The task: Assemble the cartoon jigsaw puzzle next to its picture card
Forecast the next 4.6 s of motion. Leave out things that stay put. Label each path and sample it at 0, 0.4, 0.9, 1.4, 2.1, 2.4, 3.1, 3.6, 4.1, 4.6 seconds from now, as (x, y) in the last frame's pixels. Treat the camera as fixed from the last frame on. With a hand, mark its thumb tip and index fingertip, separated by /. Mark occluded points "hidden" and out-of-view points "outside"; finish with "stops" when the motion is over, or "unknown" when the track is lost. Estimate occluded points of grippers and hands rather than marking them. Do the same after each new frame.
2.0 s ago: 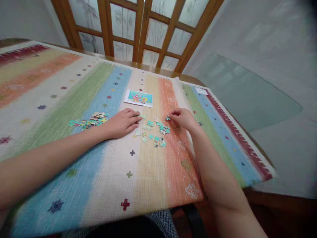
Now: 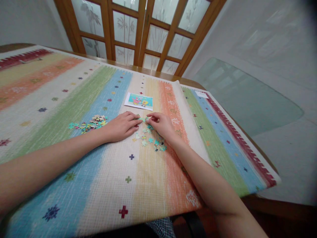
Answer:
turquoise puzzle piece: hidden hidden hidden hidden hidden hidden (168, 124) (169, 125) (154, 118) (148, 119)
right hand: (148, 121)/(145, 117) (146, 122)/(146, 119) (149, 127)/(146, 123) (149, 127)/(146, 126) (142, 131)/(143, 121) (143, 126)/(143, 117) (172, 124)/(166, 122) (170, 126)/(170, 125) (157, 118)/(156, 119) (151, 118)/(148, 119)

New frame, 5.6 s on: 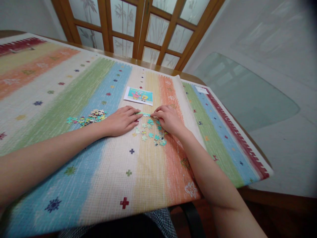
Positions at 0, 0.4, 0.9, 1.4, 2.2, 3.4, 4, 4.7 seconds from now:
turquoise and white puzzle piece: hidden hidden (161, 135) (161, 135) (162, 135) (161, 133) (160, 115) (167, 119)
right hand: (157, 116)/(150, 117) (161, 115)/(153, 114) (166, 117)/(161, 117) (166, 135)/(162, 134) (166, 135)/(162, 136) (163, 132)/(163, 136) (160, 114)/(160, 118) (171, 118)/(171, 120)

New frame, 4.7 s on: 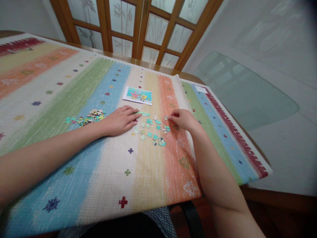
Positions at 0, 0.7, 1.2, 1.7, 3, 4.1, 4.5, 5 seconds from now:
teal puzzle piece: (166, 128) (166, 127) (158, 116) (150, 115) (150, 115) (151, 115) (150, 115) hidden
right hand: (170, 117)/(170, 120) (170, 128)/(169, 129) (159, 115)/(157, 111) (150, 115)/(149, 115) (152, 116)/(148, 116) (155, 116)/(150, 116) (152, 117)/(149, 116) (151, 115)/(148, 115)

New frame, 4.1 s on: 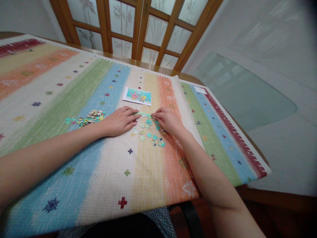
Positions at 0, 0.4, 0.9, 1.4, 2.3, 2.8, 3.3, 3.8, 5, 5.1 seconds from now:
teal puzzle piece: (150, 116) (150, 116) hidden hidden (154, 120) (154, 123) stops
turquoise edge puzzle piece: hidden hidden hidden (167, 130) (167, 130) (167, 130) (167, 130) (167, 130) (153, 110) (152, 111)
right hand: (155, 117)/(150, 117) (151, 117)/(148, 117) (150, 115)/(147, 115) (160, 113)/(153, 111) (157, 122)/(152, 121) (155, 122)/(155, 126) unknown

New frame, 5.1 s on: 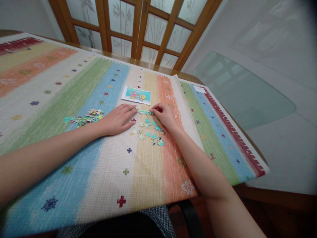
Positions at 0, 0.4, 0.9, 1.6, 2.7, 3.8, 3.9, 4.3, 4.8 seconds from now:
right hand: (151, 111)/(151, 112) (151, 111)/(151, 113) (150, 112)/(150, 113) (156, 120)/(148, 119) (156, 120)/(148, 117) (154, 118)/(148, 116) stops

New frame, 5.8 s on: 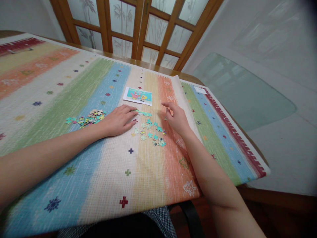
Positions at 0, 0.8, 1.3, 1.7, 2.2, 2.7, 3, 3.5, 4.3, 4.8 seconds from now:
left hand: (137, 122)/(138, 115) (137, 122)/(138, 114) (136, 122)/(138, 114) (136, 122)/(138, 115) (136, 122)/(138, 115) (136, 123)/(139, 122) (133, 126)/(137, 129) (135, 127)/(144, 126) stops
right hand: (167, 111)/(160, 105) (175, 109)/(170, 106) (173, 110)/(168, 108) (172, 110)/(167, 108) (171, 111)/(167, 109) (170, 111)/(166, 110) (170, 112)/(166, 110) (161, 121)/(157, 122) (161, 123)/(154, 123) (159, 126)/(155, 124)

